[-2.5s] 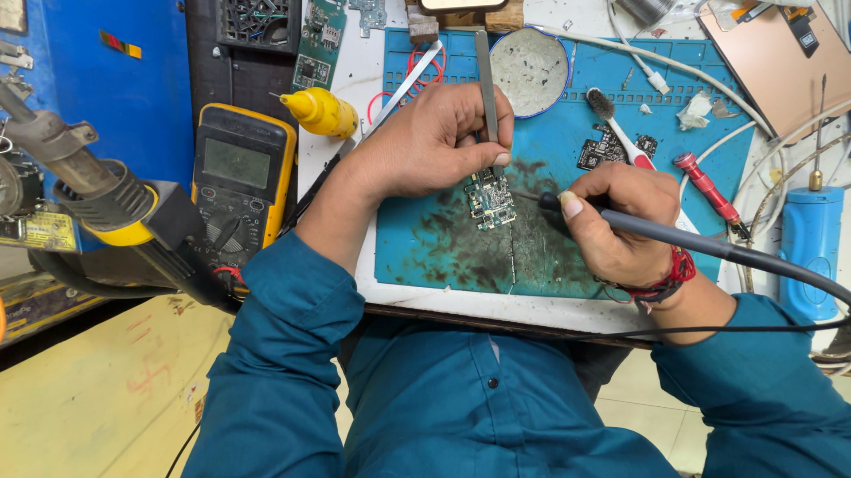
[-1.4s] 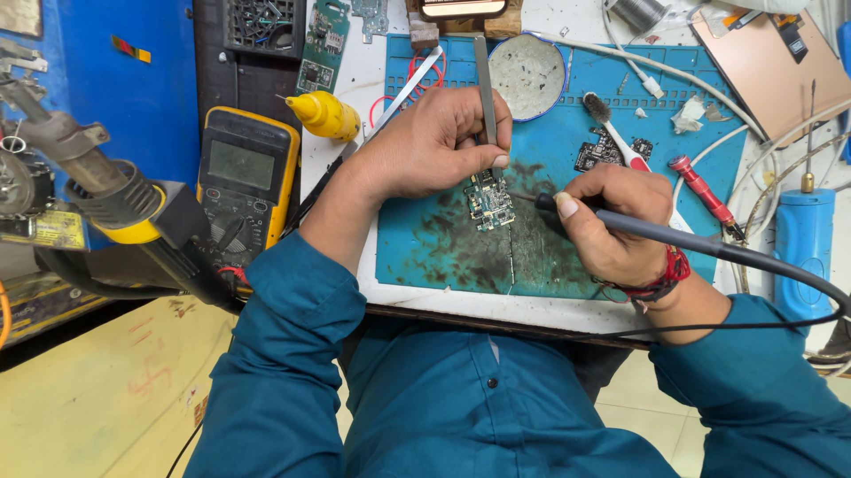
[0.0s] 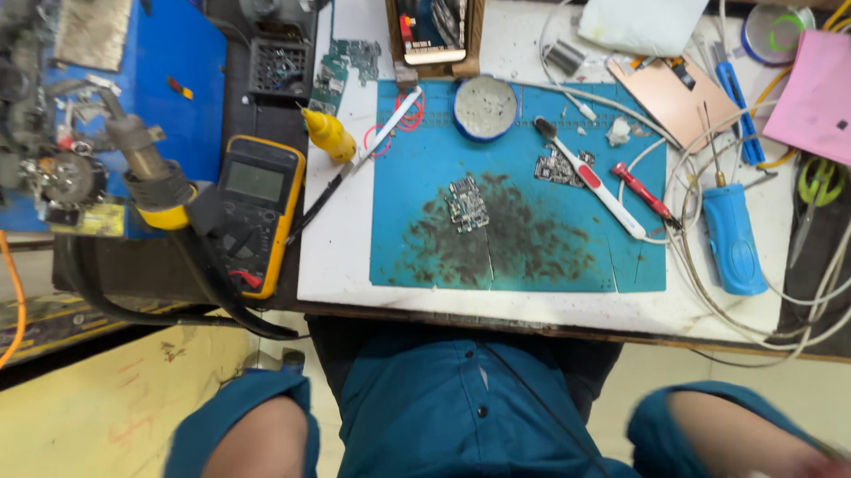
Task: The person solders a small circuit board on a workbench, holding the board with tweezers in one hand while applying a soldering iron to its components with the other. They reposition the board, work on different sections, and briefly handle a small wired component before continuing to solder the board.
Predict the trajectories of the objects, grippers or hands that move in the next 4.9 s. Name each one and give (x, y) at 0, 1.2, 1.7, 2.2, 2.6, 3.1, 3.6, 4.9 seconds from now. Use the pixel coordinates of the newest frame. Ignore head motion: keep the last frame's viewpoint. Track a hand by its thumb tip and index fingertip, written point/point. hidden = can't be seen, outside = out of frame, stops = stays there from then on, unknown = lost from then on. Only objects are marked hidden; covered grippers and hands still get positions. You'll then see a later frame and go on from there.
grey soldering iron: hidden (634, 298) (586, 259) (522, 284) (559, 266) (571, 272) (569, 274) (587, 273)
metal tweezers: hidden (396, 288) (387, 264) (401, 200) (408, 204) (419, 207) (421, 206) (418, 198)

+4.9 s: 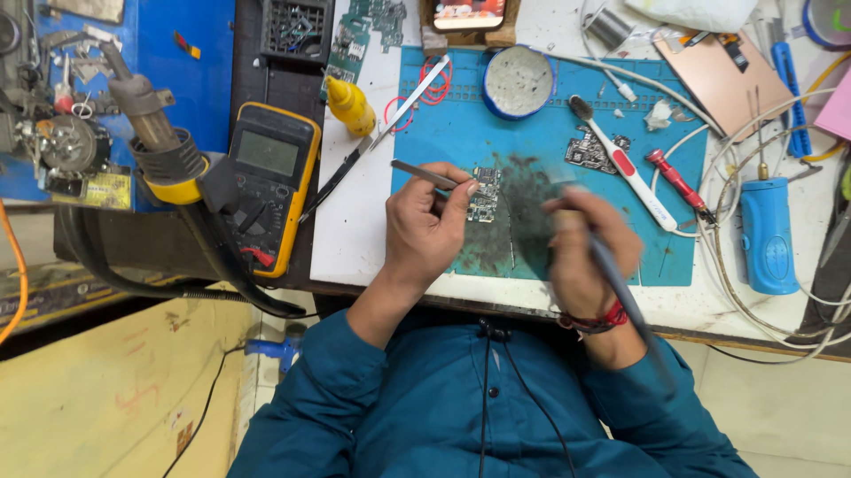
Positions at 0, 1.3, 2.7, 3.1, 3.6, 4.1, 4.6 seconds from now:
grey soldering iron: (605, 263) (544, 233) (571, 284) stops
metal tweezers: (432, 177) (435, 182) (451, 196) stops
small green circuit board: (483, 194) (502, 185) (505, 191) stops
left hand: (471, 182)/(465, 180) (475, 185)/(471, 178) (486, 200)/(481, 194) stops
right hand: (567, 213)/(576, 198) (506, 210)/(545, 160) (529, 239)/(534, 237) stops

